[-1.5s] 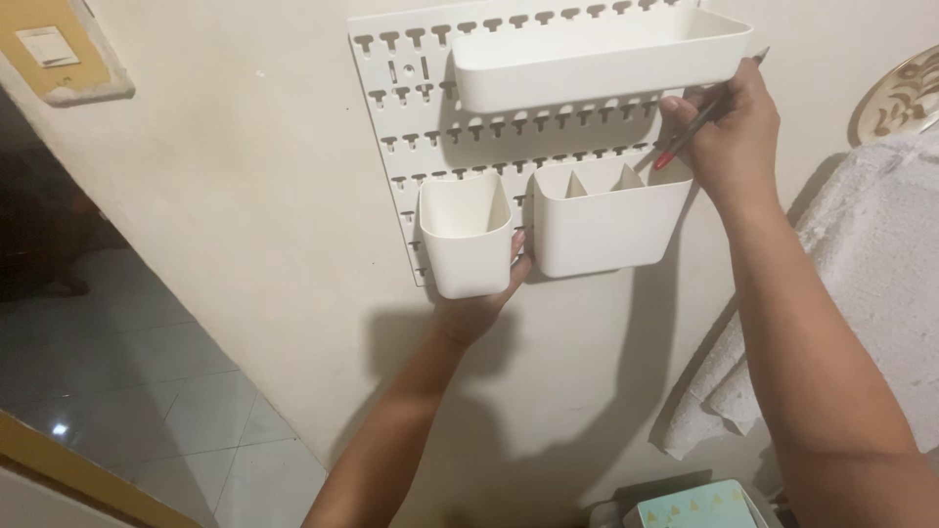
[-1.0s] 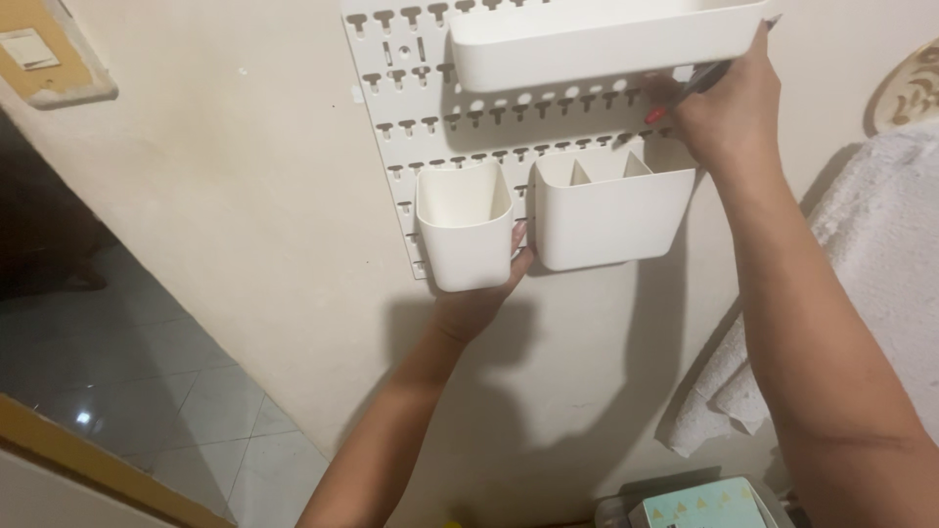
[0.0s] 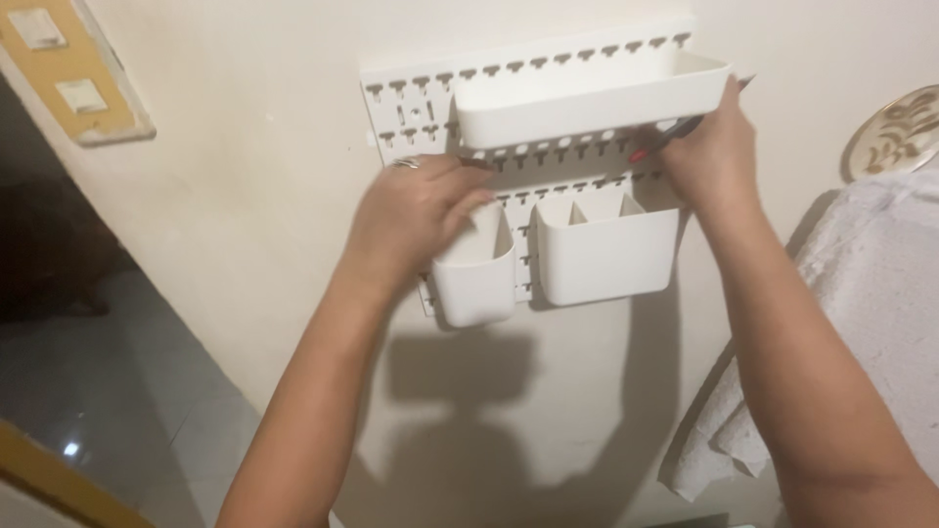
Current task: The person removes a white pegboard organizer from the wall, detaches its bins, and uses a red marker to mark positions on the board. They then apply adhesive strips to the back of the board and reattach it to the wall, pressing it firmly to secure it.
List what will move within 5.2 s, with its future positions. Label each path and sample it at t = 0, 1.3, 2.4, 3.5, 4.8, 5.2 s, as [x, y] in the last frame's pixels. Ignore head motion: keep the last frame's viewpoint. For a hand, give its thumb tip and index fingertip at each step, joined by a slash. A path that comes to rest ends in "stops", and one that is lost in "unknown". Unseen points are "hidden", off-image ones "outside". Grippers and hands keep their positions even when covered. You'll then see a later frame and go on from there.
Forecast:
white pegboard organizer with bins: [536, 173] [533, 164] [531, 161] [515, 152] hidden [558, 152]
long white perforated tray: [590, 100] [590, 100] [561, 90] [740, 152] [685, 486] outside
red and gray marker pen: [684, 128] [672, 123] [633, 112] [845, 240] [734, 519] outside
left hand: [488, 191]/[482, 178] [562, 188]/[536, 165] [562, 183]/[535, 163] [563, 179]/[542, 119] unknown
right hand: [627, 123]/[685, 78] [624, 117]/[669, 76] [640, 107]/[619, 88] [780, 207]/[802, 176] [694, 516]/[696, 512] outside

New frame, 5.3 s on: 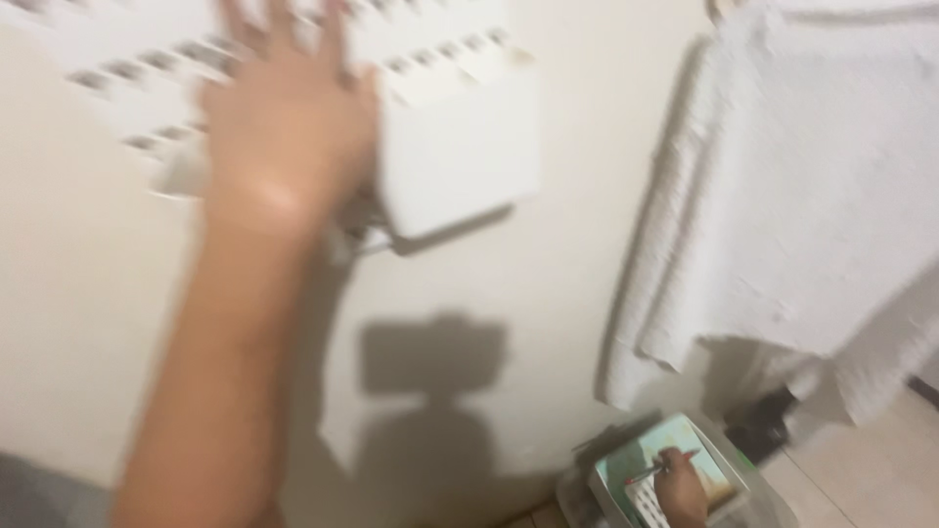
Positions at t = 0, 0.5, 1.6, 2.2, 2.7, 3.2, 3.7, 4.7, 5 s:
white pegboard organizer with bins: [264, 51] [348, 95] [345, 115] [329, 111] [324, 116] [324, 120] [326, 111] [335, 105] [332, 105]
long white perforated tray: [648, 499] [662, 516] stops
red and gray marker pen: [663, 465] [779, 248] [625, 3] outside outside outside [698, 6] [652, 4] [670, 11]
left hand: [375, 77]/[323, 1] [420, 141]/[375, 52] [414, 161]/[373, 72] [406, 153]/[362, 62] [406, 159]/[363, 69] [409, 166]/[362, 73] [412, 165]/[367, 70] stops
right hand: [638, 431]/[645, 423] [738, 145]/[707, 129] outside outside outside outside outside outside outside

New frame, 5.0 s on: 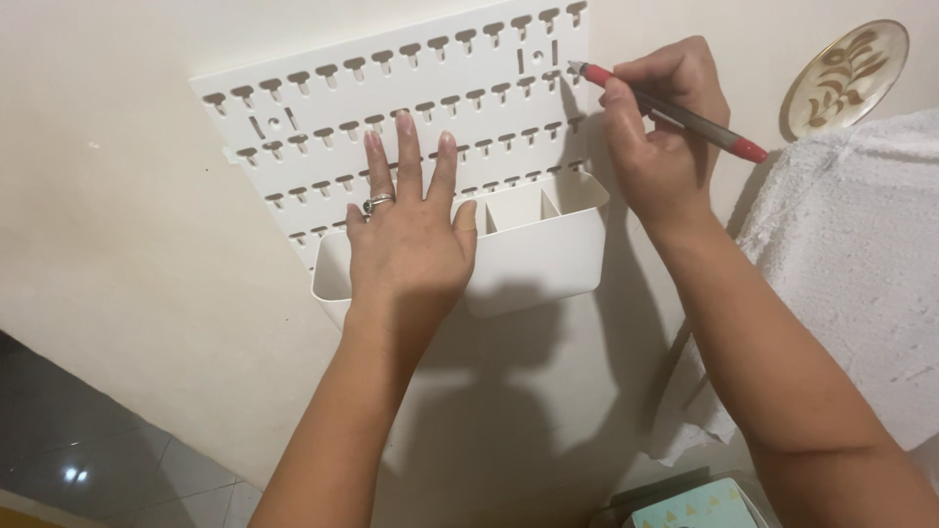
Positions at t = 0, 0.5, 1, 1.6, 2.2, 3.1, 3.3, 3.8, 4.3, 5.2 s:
white pegboard organizer with bins: [415, 161] [415, 160] [414, 155] [418, 155] [421, 159] [454, 173] [454, 172] [450, 180] [445, 177] [443, 171]
red and gray marker pen: [672, 111] [642, 118] [632, 100] [634, 99] [662, 103] [611, 93] [613, 96] [692, 68] [676, 23] [652, 22]
left hand: [467, 209]/[445, 140] [469, 206]/[445, 137] [469, 204]/[445, 132] [473, 205]/[447, 132] [474, 206]/[447, 136] [493, 210]/[469, 142] [494, 211]/[470, 145] [491, 218]/[466, 151] stops
right hand: [613, 83]/[624, 89] [588, 91]/[598, 99] [581, 77]/[592, 88] [585, 79]/[596, 89] [615, 71]/[607, 64] [545, 122]/[603, 36] [547, 125]/[602, 37] [629, 41]/[633, 16] [608, 25]/[616, 11] [599, 20]/[582, 18]

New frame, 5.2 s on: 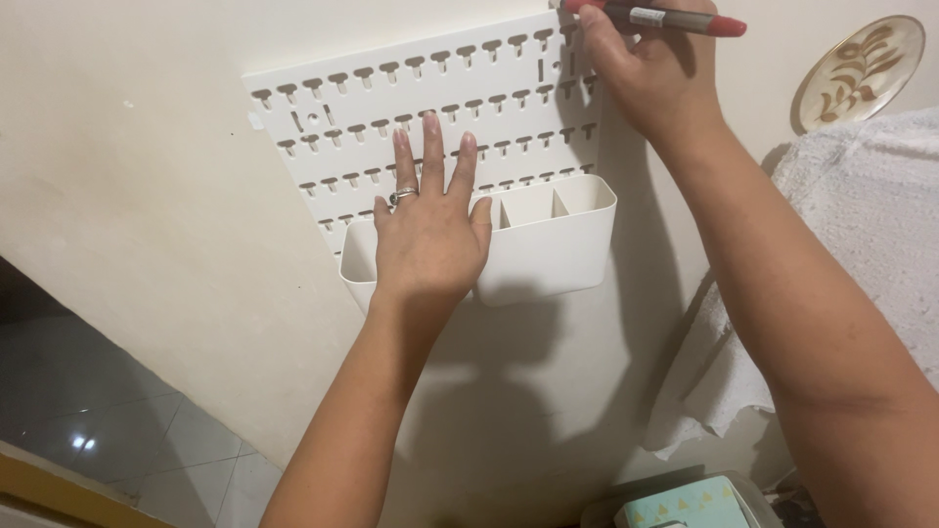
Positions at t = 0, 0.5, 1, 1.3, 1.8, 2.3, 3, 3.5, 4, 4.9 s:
white pegboard organizer with bins: [443, 161] [443, 162] [444, 161] [443, 161] [448, 165] [493, 170] [499, 166] [493, 163] [479, 164] [478, 178]
red and gray marker pen: [650, 16] [656, 17] [666, 12] [668, 12] [669, 25] [460, 64] [442, 63] [452, 59] [616, 109] [584, 266]
left hand: [483, 204]/[467, 140] [483, 205]/[467, 139] [485, 206]/[467, 139] [484, 206]/[466, 139] [491, 205]/[471, 140] [508, 213]/[496, 217] [505, 222]/[500, 223] [504, 221]/[500, 221] [495, 203]/[487, 138] [336, 162]/[334, 149]
right hand: [597, 14]/[581, 12] [592, 13]/[585, 15] [597, 17]/[597, 23] [602, 11]/[598, 21] [580, 17]/[567, 32] [407, 72]/[401, 70] [392, 73]/[396, 71] [386, 69]/[405, 74] [545, 75]/[542, 58] [530, 278]/[566, 229]

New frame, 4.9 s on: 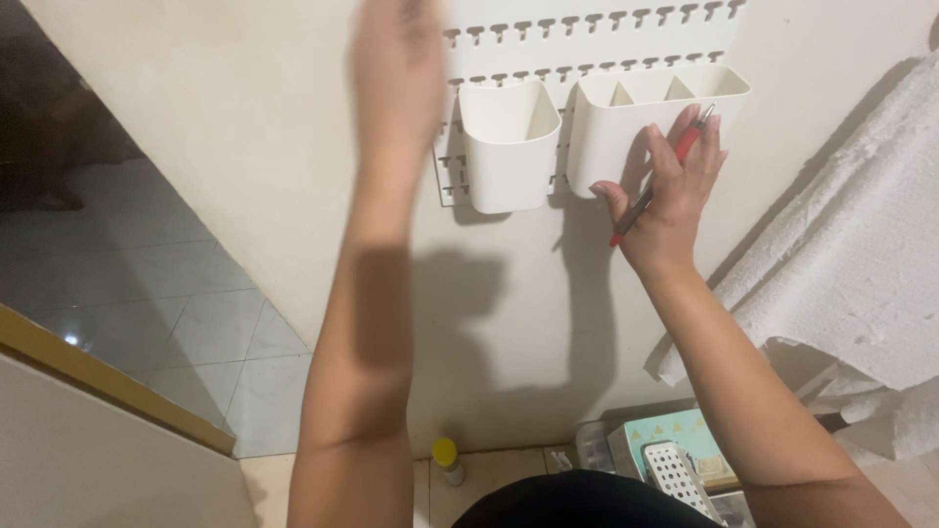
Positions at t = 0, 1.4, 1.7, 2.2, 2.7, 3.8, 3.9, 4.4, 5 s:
white pegboard organizer with bins: [575, 62] [574, 59] [576, 60] [582, 58] [583, 78] [654, 254] [660, 284] [620, 355] [873, 456]
red and gray marker pen: [660, 176] [653, 194] [656, 196] [656, 199] [663, 208] [834, 413] [845, 446] outside outside
left hand: [435, 18]/[432, 5] [434, 56]/[411, 42] [435, 54]/[412, 44] [447, 50]/[417, 31] [453, 53]/[425, 45] [507, 227]/[511, 206] [515, 258]/[518, 239] [525, 369]/[522, 347] [737, 423]/[743, 398]
right hand: [596, 187]/[653, 132] [589, 197]/[644, 144] [591, 196]/[648, 145] [594, 197]/[652, 147] [598, 207]/[659, 157] [837, 396]/[849, 350] [846, 429]/[862, 386] outside outside

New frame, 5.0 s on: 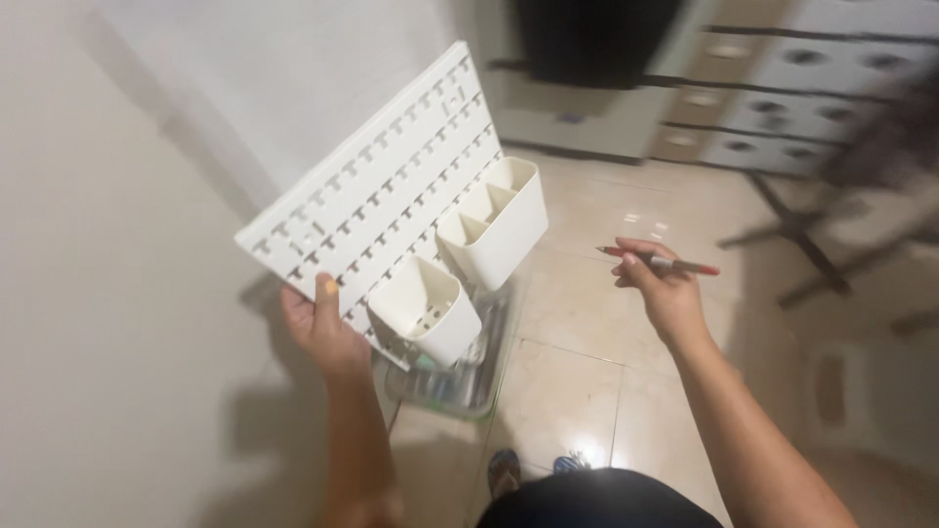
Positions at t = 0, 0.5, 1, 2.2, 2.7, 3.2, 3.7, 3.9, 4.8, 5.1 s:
white pegboard organizer with bins: [393, 213] [761, 166] outside outside outside outside outside outside outside outside
red and gray marker pen: [659, 261] outside outside outside outside outside stops
left hand: [325, 279]/[314, 261] [648, 191]/[641, 168] outside outside outside outside outside outside outside outside
right hand: [627, 258]/[622, 244] outside outside outside outside outside outside outside outside outside

